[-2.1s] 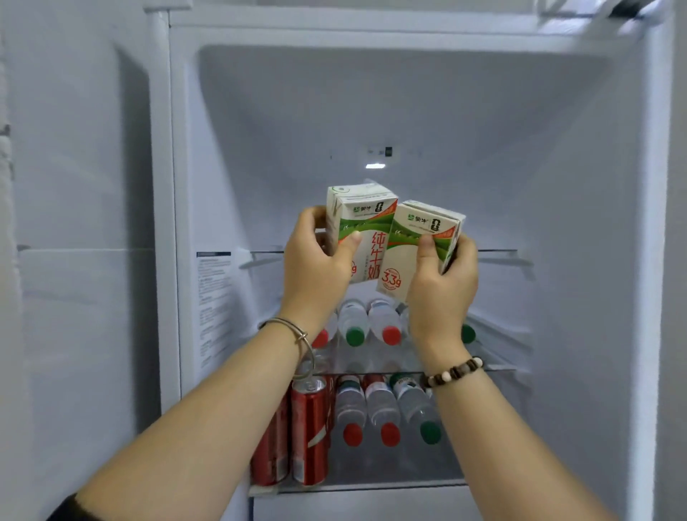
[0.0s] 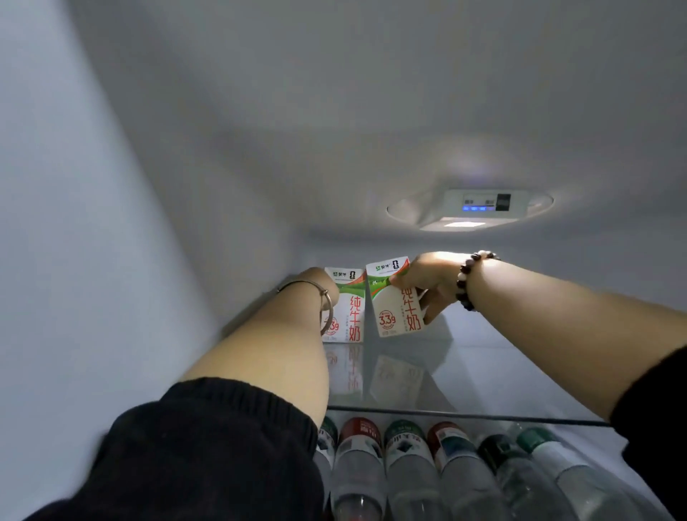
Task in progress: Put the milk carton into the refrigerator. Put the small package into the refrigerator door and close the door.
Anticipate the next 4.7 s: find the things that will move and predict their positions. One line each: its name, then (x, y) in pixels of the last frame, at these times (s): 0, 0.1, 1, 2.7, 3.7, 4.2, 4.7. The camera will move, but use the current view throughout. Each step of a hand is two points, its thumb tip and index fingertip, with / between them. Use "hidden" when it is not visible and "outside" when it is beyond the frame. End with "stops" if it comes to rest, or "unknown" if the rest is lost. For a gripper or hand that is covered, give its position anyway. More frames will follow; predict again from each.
white and green milk carton: hidden (344, 305) (341, 304) (336, 297) (330, 330) (330, 330) hidden
white and green milk carton: hidden (397, 296) (383, 306) (375, 309) (375, 309) (375, 309) hidden

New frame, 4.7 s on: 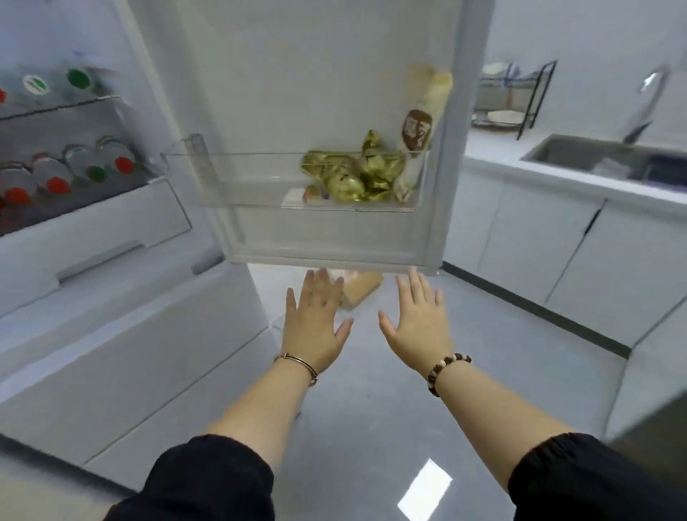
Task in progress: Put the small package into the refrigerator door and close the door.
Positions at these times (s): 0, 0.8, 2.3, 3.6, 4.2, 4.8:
left hand: (350, 316)/(338, 277) outside unknown
right hand: (379, 308)/(400, 273) outside unknown

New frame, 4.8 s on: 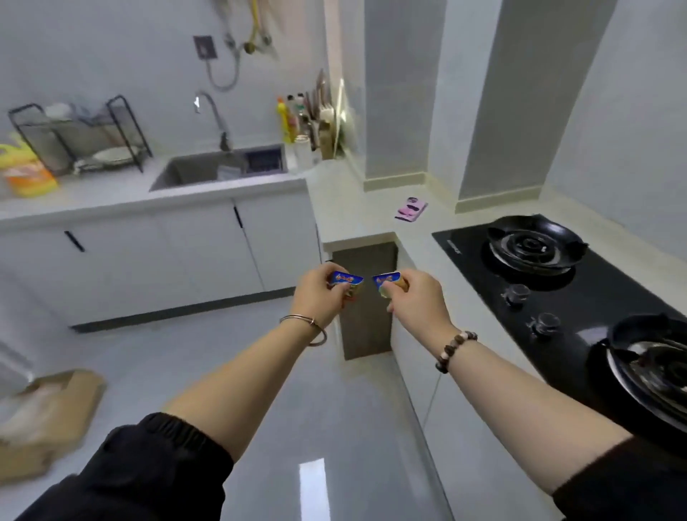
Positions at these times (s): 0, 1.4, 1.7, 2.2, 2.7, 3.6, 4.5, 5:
small blue and gold butter packet: (346, 283) outside outside outside outside outside hidden hidden
small blue and gold butter packet: (388, 283) outside outside outside hidden hidden hidden hidden
left hand: (346, 282)/(349, 277) outside outside outside outside outside unknown
right hand: (387, 283)/(388, 294) outside outside outside outside outside unknown

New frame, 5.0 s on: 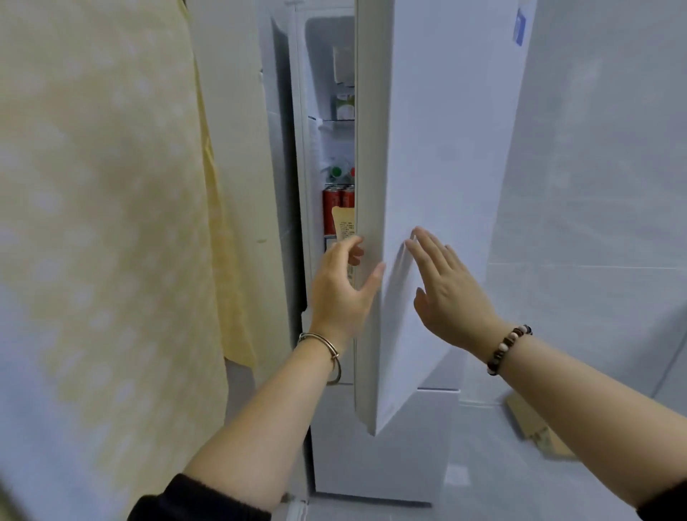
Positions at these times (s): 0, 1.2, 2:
white refrigerator door: (435, 188) (380, 171) (387, 180)
left hand: (384, 261)/(361, 237) (296, 222)/(292, 222) (301, 227)/(293, 227)
right hand: (429, 290)/(411, 240) (358, 250)/(344, 208) (353, 252)/(344, 205)

